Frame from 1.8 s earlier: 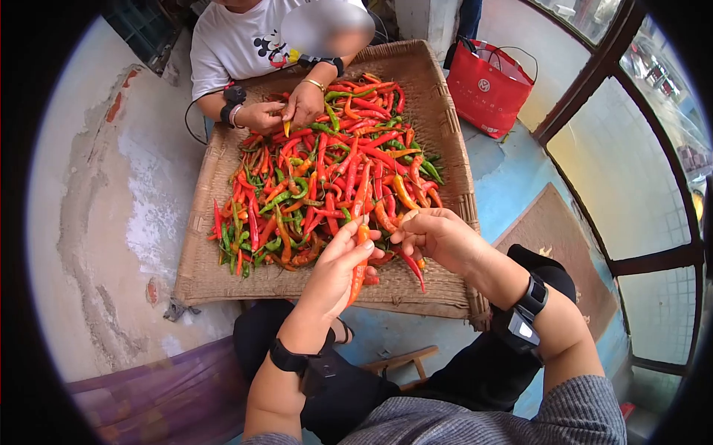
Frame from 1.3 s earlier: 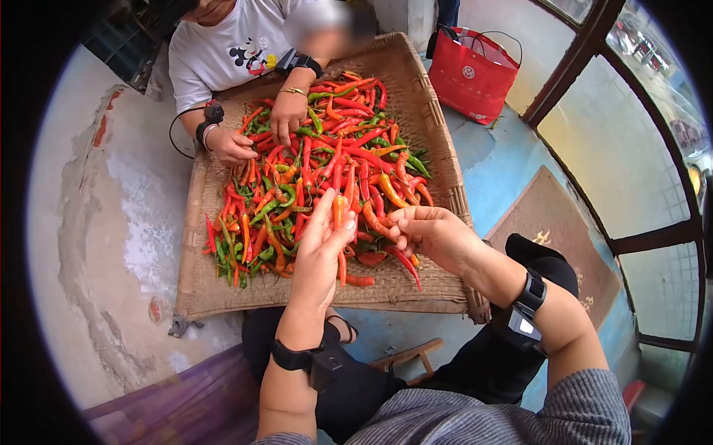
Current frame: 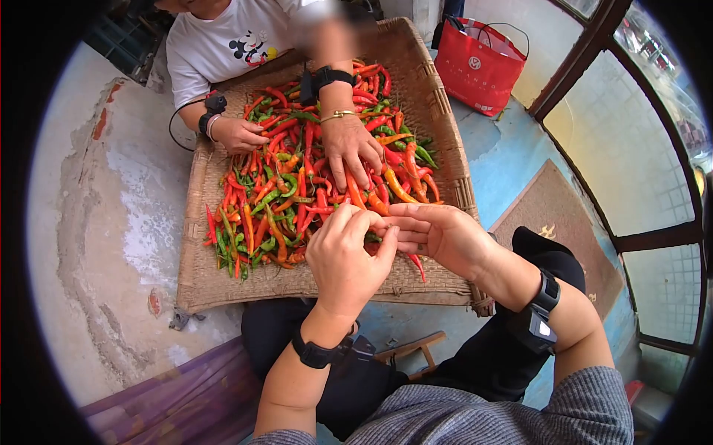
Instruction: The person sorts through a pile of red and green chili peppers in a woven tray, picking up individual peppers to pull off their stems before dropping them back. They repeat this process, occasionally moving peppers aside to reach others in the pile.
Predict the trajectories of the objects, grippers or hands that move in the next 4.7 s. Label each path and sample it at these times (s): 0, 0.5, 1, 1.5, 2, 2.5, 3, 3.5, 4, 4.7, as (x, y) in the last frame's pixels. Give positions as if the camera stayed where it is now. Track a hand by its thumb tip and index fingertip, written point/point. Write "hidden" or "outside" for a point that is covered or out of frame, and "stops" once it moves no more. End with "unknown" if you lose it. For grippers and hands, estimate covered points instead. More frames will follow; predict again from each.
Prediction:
left hand: (390, 230)/(377, 230) (385, 228)/(379, 232) (380, 239)/(375, 240) (372, 249)/(367, 250) (388, 286)/(384, 284) (375, 263)/(372, 261) (372, 250)/(374, 255) (403, 268)/(394, 251) (395, 246)/(388, 244) (348, 206)/(357, 190)
right hand: (413, 205)/(388, 210) (405, 220)/(392, 217) (390, 236)/(383, 249) (383, 245)/(375, 256) (396, 287)/(397, 297) (394, 260)/(394, 266) (422, 187)/(403, 202) (419, 180)/(371, 212) (422, 185)/(371, 214) (406, 140)/(340, 175)

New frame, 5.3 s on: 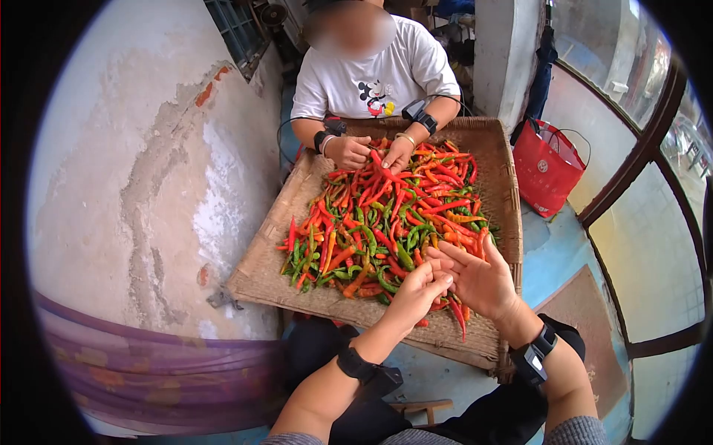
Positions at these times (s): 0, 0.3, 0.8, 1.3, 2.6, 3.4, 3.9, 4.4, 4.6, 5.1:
orange-red chili pepper: (409, 313) (409, 313) (409, 313) (409, 313) (433, 304) (443, 298) (435, 301) (436, 297) stops
left hand: (449, 275)/(453, 266) (465, 365)/(471, 365) (450, 377)/(455, 372) (432, 385)/(437, 366) (446, 305)/(444, 283) (456, 305)/(445, 298) (451, 310)/(442, 302) (445, 307)/(437, 301) stops
right hand: (488, 232)/(437, 245) (476, 277)/(475, 264) (463, 334)/(459, 319) (477, 308)/(475, 292) (465, 282)/(464, 271) (536, 204)/(525, 204) (480, 249)/(474, 255) (488, 237)/(479, 244) (504, 228)/(495, 232) (520, 219)/(510, 222)

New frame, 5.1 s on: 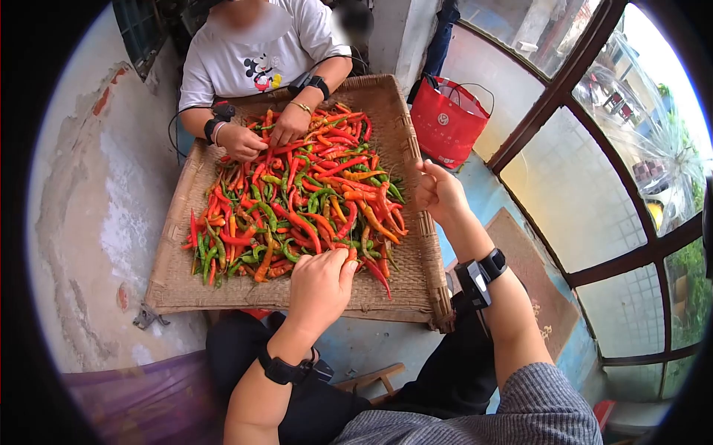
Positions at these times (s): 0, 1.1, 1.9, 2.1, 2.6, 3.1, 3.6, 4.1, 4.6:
orange-red chili pepper: (350, 257) (339, 248) (354, 251) (356, 253) (373, 257) (365, 258) (350, 254) stops
left hand: (353, 262)/(347, 260) (343, 253)/(334, 255) (359, 263)/(353, 256) (360, 263)/(354, 257) (376, 263)/(370, 258) (360, 270)/(358, 257) (352, 260)/(348, 252) (351, 268)/(349, 264) (352, 261)/(350, 259)
right hand: (421, 164)/(411, 169) (379, 208)/(377, 213) (374, 257)/(368, 251) (375, 255)/(368, 251) (391, 247)/(394, 221) (379, 256)/(374, 248) (371, 243)/(364, 240) (374, 247)/(368, 247) (373, 245)/(370, 242)

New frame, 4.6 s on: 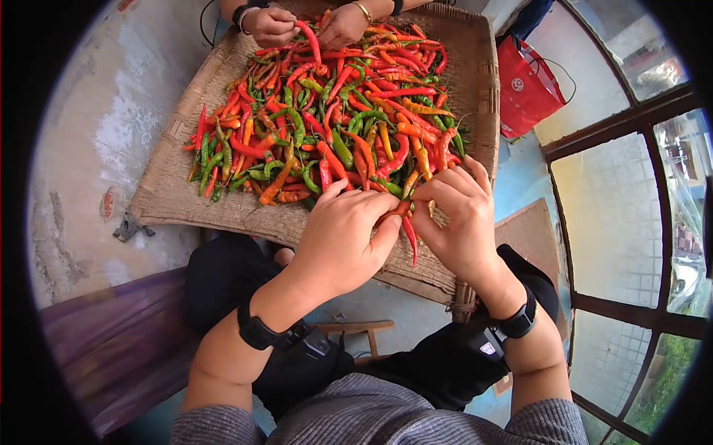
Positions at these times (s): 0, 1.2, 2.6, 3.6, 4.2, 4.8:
orange-red chili pepper: (397, 209) (361, 239) stops
left hand: (395, 218)/(392, 213) (395, 218)/(382, 207) (394, 212)/(392, 190) (480, 288)/(504, 223) (386, 206)/(385, 151) (455, 248)/(449, 247)
right hand: (426, 204)/(425, 200) (452, 174)/(454, 153) (534, 118)/(466, 99) (550, 141)/(463, 108) (507, 135)/(463, 145) (435, 150)/(428, 146)

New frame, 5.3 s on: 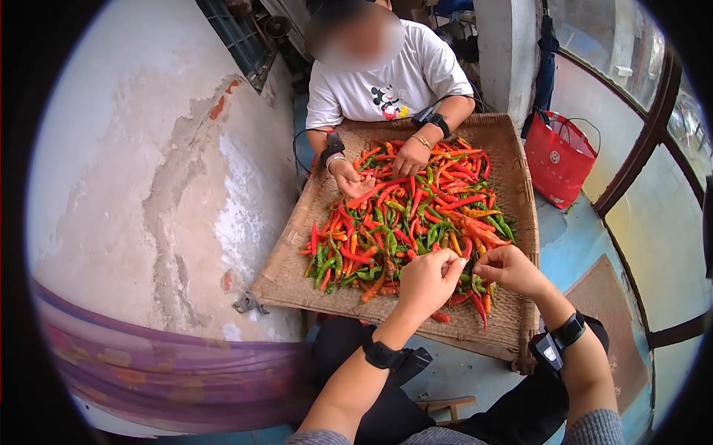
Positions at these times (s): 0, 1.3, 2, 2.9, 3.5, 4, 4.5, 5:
left hand: (461, 260)/(454, 265) (446, 296)/(446, 294) (464, 273)/(462, 275) (452, 277)/(448, 277) (429, 292)/(422, 290) (440, 273)/(438, 258) (479, 274)/(471, 266) (472, 267)/(473, 273)
right hand: (476, 270)/(479, 275) (512, 220)/(499, 225) (483, 242)/(480, 253) (486, 267)/(496, 261) (469, 286)/(465, 276) (477, 252)/(474, 247) (480, 260)/(477, 253) (483, 263)/(480, 256)

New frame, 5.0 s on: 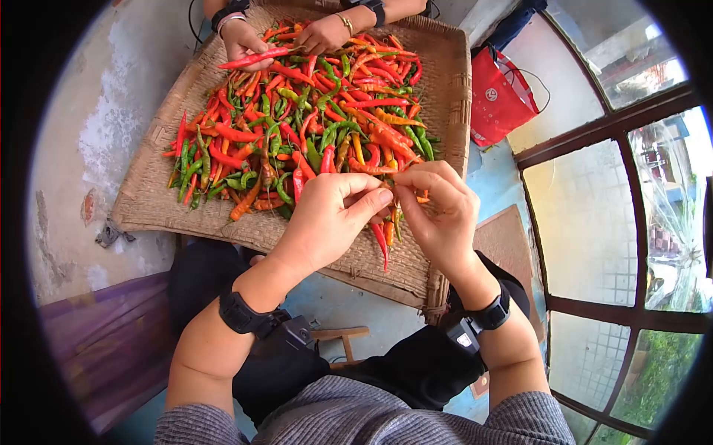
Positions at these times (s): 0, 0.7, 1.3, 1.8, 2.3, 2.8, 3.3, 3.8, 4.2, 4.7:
brownish-red chili pepper: (382, 197) (383, 190) (382, 179) (384, 183) (391, 202) (388, 204) (386, 204) (387, 199) (394, 202) (396, 197)
left hand: (387, 192)/(385, 198) (386, 189)/(389, 193) (382, 182)/(387, 185) (382, 185)/(389, 187) (398, 205)/(401, 200) (388, 218)/(392, 207) (380, 219)/(389, 198) (383, 212)/(393, 196) (392, 226)/(401, 192) (391, 220)/(402, 183)
right hand: (403, 188)/(402, 178) (434, 165)/(418, 155) (528, 127)/(465, 101) (528, 130)/(468, 104) (411, 206)/(420, 202) (408, 208)/(411, 197) (406, 204)/(412, 199) (409, 201)/(413, 193) (415, 200)/(418, 192) (418, 190)/(422, 182)

